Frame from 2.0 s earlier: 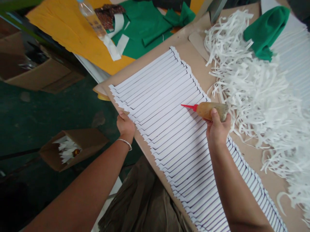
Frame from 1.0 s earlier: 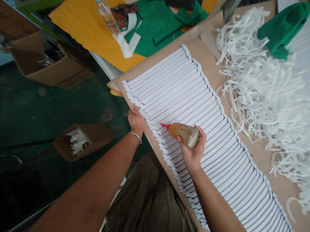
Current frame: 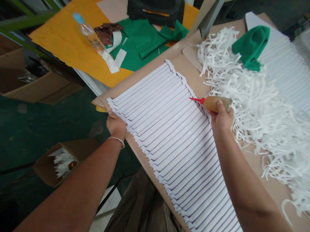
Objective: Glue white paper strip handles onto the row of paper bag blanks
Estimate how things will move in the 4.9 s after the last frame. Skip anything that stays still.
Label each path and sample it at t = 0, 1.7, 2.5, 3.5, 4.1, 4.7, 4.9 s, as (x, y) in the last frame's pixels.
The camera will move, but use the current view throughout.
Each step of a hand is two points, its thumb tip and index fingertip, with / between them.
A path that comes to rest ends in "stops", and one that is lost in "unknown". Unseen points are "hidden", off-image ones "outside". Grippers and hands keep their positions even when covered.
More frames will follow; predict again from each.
glue squeeze bottle with red nozzle: (215, 104) (213, 111) (206, 106) (166, 136) (209, 105) (209, 97) (203, 102)
right hand: (221, 101)/(225, 103) (211, 113)/(227, 109) (210, 104)/(216, 105) (165, 138)/(178, 130) (211, 104)/(223, 102) (213, 93)/(219, 95) (207, 99)/(213, 99)

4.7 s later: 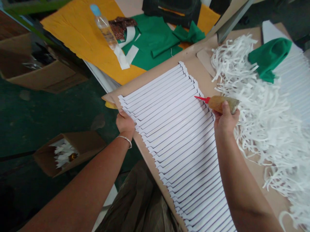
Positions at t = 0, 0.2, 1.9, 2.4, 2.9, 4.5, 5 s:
glue squeeze bottle with red nozzle: (221, 104) (215, 109) (215, 127) (221, 103) (218, 97) (176, 127) (218, 93)
right hand: (227, 102)/(232, 103) (221, 107)/(226, 107) (226, 126)/(222, 124) (229, 100)/(232, 103) (223, 93)/(229, 98) (168, 134)/(190, 123) (224, 89)/(228, 94)

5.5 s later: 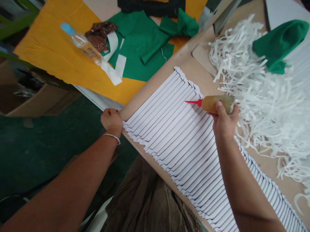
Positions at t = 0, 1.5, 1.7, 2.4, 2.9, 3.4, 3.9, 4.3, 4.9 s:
glue squeeze bottle with red nozzle: (216, 104) hidden (222, 96) (210, 103) (189, 125) (171, 142) (222, 99) (217, 92) (198, 110)

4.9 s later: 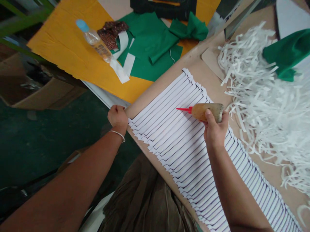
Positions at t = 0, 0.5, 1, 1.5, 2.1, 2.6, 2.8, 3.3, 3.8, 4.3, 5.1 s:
glue squeeze bottle with red nozzle: (205, 112) (188, 128) (174, 139) (196, 117) (219, 94) (197, 113) (189, 120) (172, 135) (195, 111) (216, 90) (184, 117)
right hand: (209, 112)/(218, 109) (189, 131)/(200, 124) (172, 143)/(186, 130) unknown

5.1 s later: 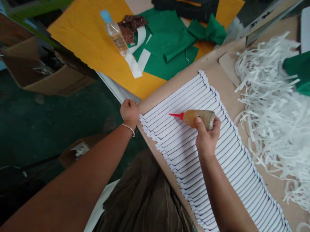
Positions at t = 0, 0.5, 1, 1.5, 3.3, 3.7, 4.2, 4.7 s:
glue squeeze bottle with red nozzle: (197, 119) (178, 131) (232, 101) (232, 89) (233, 94) (231, 85) (213, 95) (189, 112)
right hand: (199, 120)/(209, 115) (176, 133)/(190, 124) (233, 101)/(246, 99) (237, 86)/(244, 87) (233, 94)/(249, 91) (236, 81)/(245, 81) (217, 93)/(225, 91) (190, 112)/(200, 108)

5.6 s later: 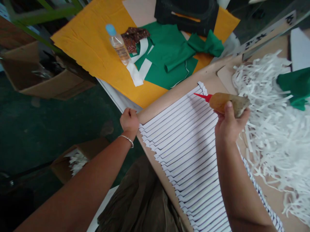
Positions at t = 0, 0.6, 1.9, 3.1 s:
glue squeeze bottle with red nozzle: (210, 106) (224, 95) (177, 126) (222, 104)

